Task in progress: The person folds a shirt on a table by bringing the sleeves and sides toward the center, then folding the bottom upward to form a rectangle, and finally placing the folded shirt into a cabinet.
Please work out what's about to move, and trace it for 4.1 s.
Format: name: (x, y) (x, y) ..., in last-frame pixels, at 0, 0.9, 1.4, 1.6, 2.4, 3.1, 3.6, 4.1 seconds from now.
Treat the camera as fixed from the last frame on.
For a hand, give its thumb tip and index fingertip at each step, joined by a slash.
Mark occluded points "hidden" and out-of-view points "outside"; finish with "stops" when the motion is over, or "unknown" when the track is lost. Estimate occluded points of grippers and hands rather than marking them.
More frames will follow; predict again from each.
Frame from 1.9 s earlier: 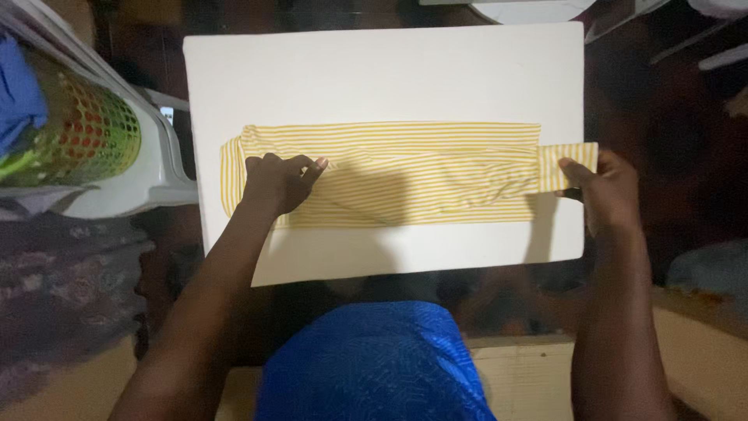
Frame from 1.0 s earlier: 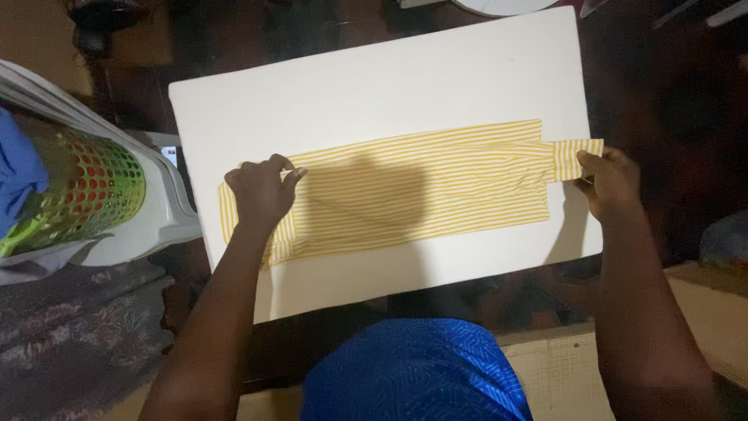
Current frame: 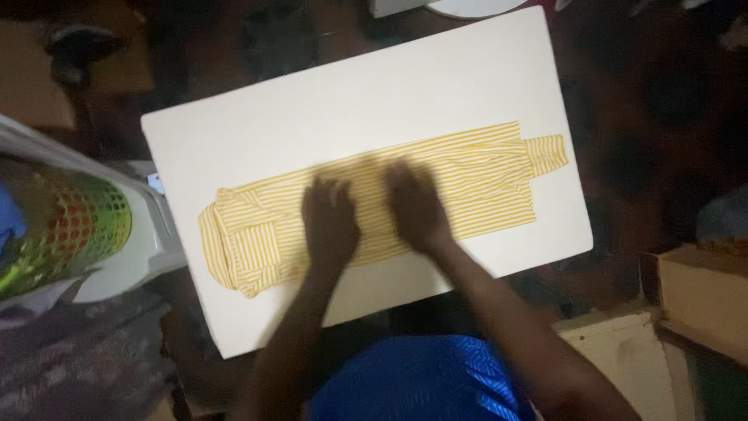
left hand: (354, 198)/(343, 179) (387, 232)/(336, 178) (367, 215)/(344, 189) (340, 212)/(352, 205) (276, 226)/(268, 224) (330, 232)/(304, 201) (328, 230)/(300, 200) (362, 214)/(334, 180)
right hand: (392, 199)/(397, 172) (532, 153)/(555, 147) (530, 160)/(553, 151) (414, 223)/(428, 194) (391, 205)/(390, 197) (352, 230)/(361, 182) (414, 198)/(434, 152) (398, 182)/(415, 137)

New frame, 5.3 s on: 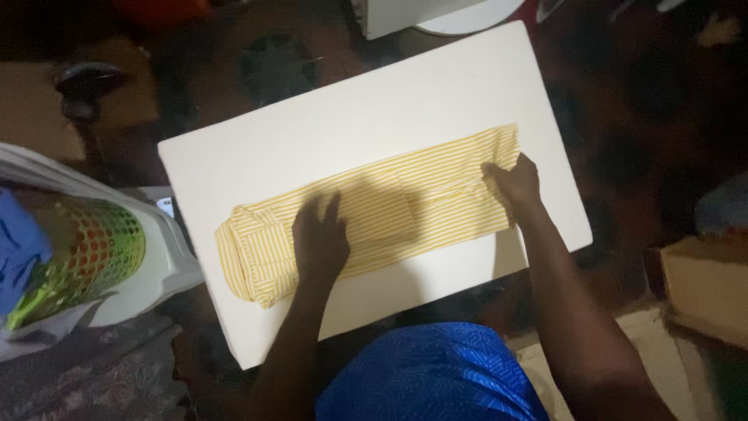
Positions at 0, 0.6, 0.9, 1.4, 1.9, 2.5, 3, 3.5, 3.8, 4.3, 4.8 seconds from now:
yellow and white striped shirt: (374, 213) (342, 219) (349, 221) (350, 219) (360, 224) (355, 220) (349, 228) (342, 229) (340, 233) (335, 231) (329, 238)
left hand: (347, 219)/(335, 194) (348, 206)/(335, 206) (346, 217)/(338, 213) (339, 217)/(322, 210) (374, 224)/(349, 194) (371, 218)/(344, 190) (377, 227)/(380, 215) (340, 243)/(322, 232) (332, 247)/(312, 238) (319, 267)/(304, 261) (324, 265)/(320, 251)
right hand: (484, 166)/(496, 163) (357, 249)/(361, 226) (432, 225)/(433, 218) (383, 233)/(391, 188) (388, 225)/(394, 181) (423, 202)/(446, 193) (394, 226)/(409, 208) (354, 241)/(338, 228) (342, 247)/(330, 216) (336, 247)/(324, 214) (357, 248)/(354, 227)

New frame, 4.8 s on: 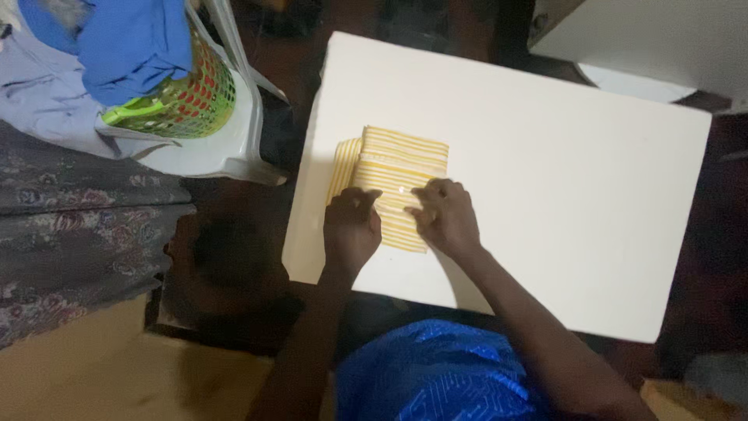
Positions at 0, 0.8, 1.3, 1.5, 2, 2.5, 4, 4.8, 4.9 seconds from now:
yellow and white striped shirt: (389, 187) (405, 193) (416, 206) (418, 205) (419, 211) (405, 210) (415, 211) stops
left hand: (372, 209)/(377, 194) (377, 209)/(377, 202) (380, 209)/(376, 204) (375, 202)/(373, 191) (437, 227)/(438, 204) (440, 232)/(436, 228) (445, 232)/(439, 230) (443, 231)/(444, 227) (445, 231)/(445, 227)
right hand: (408, 210)/(415, 190) (430, 209)/(438, 217) (442, 229)/(463, 219) (446, 237)/(450, 227) (455, 238)/(462, 223) (450, 243)/(461, 230) (450, 241)/(460, 231) (457, 237)/(460, 228) (457, 238)/(460, 228)

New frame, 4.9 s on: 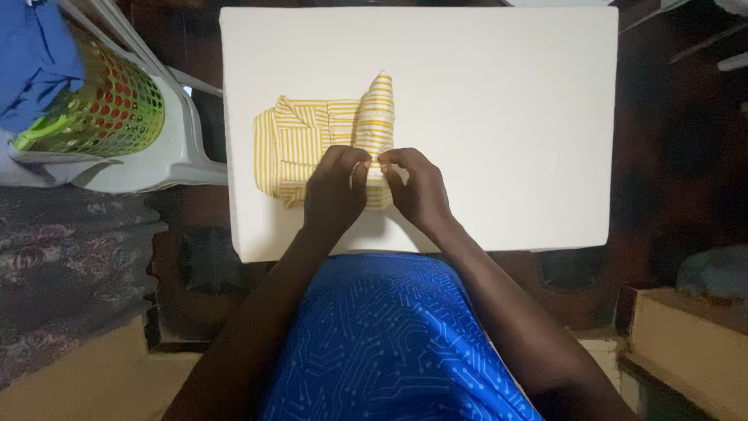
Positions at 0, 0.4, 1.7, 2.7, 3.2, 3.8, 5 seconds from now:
left hand: (363, 162)/(363, 159) (361, 164)/(363, 161) (361, 175)/(364, 158) (342, 160)/(345, 154) (336, 155)/(326, 140) (313, 162)/(305, 151) (312, 197)/(316, 202)
right hand: (385, 169)/(386, 159) (382, 169)/(382, 163) (381, 172)/(385, 166) (386, 172)/(393, 148) (384, 174)/(388, 150) (384, 172)/(384, 154) (297, 178)/(293, 118)

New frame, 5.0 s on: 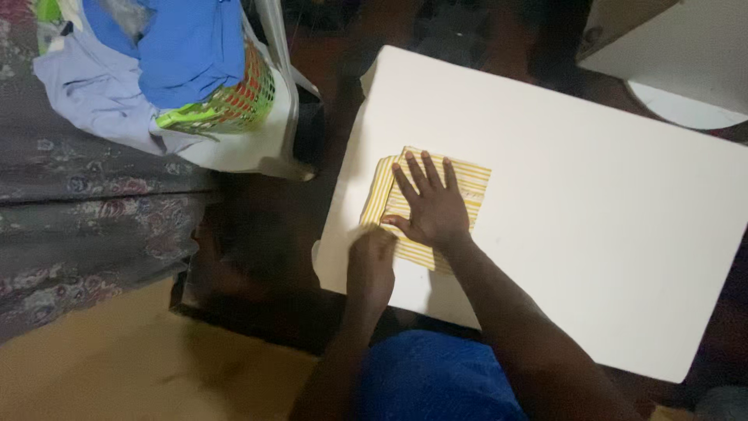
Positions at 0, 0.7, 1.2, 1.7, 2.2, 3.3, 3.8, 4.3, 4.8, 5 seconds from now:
yellow and white striped shirt: (428, 208) (422, 199) (423, 212) (443, 218) (479, 207) (454, 197) (445, 195) (439, 199) (430, 189) (428, 192)
left hand: (386, 242)/(387, 246) (392, 241)/(392, 233) (419, 239)/(410, 206) (422, 245)/(420, 215) (434, 221)/(411, 204) (405, 170)/(410, 157) (408, 151)/(405, 151) (399, 143)/(394, 141) (483, 171)/(452, 159) (471, 163)/(459, 158)
right hand: (382, 222)/(397, 164) (427, 285)/(417, 256) (438, 225)/(468, 194) (443, 242)/(459, 214) (463, 281)/(462, 250) (514, 212)/(512, 202) (429, 163)/(441, 144) (483, 169)/(483, 162) (489, 184)/(484, 188) (490, 187)/(485, 190)

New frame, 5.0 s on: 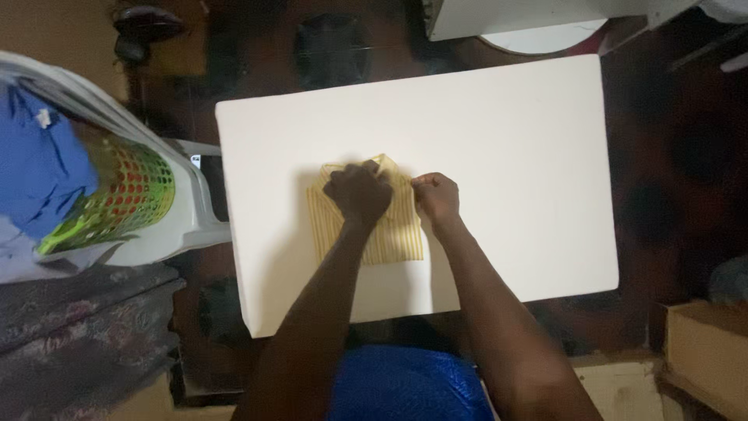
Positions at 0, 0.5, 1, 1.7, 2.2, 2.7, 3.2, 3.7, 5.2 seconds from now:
yellow and white striped shirt: (365, 214) (371, 212) (379, 214) (372, 205) (365, 193) (360, 196) (361, 208) (365, 212) (386, 232)
left hand: (384, 173)/(374, 173) (397, 168)/(387, 169) (395, 168)/(390, 169) (314, 239)/(312, 242) (331, 229)/(325, 236) (331, 222)/(314, 224) (333, 225)/(331, 222) (322, 211)/(331, 208) (331, 220)/(359, 215)
right hand: (416, 182)/(415, 187) (425, 184)/(423, 182) (426, 179)/(429, 188) (439, 220)/(435, 225) (398, 255)/(387, 245) (407, 206)/(418, 212) (395, 219)/(398, 211) (400, 201)/(384, 202) (428, 214)/(399, 215)

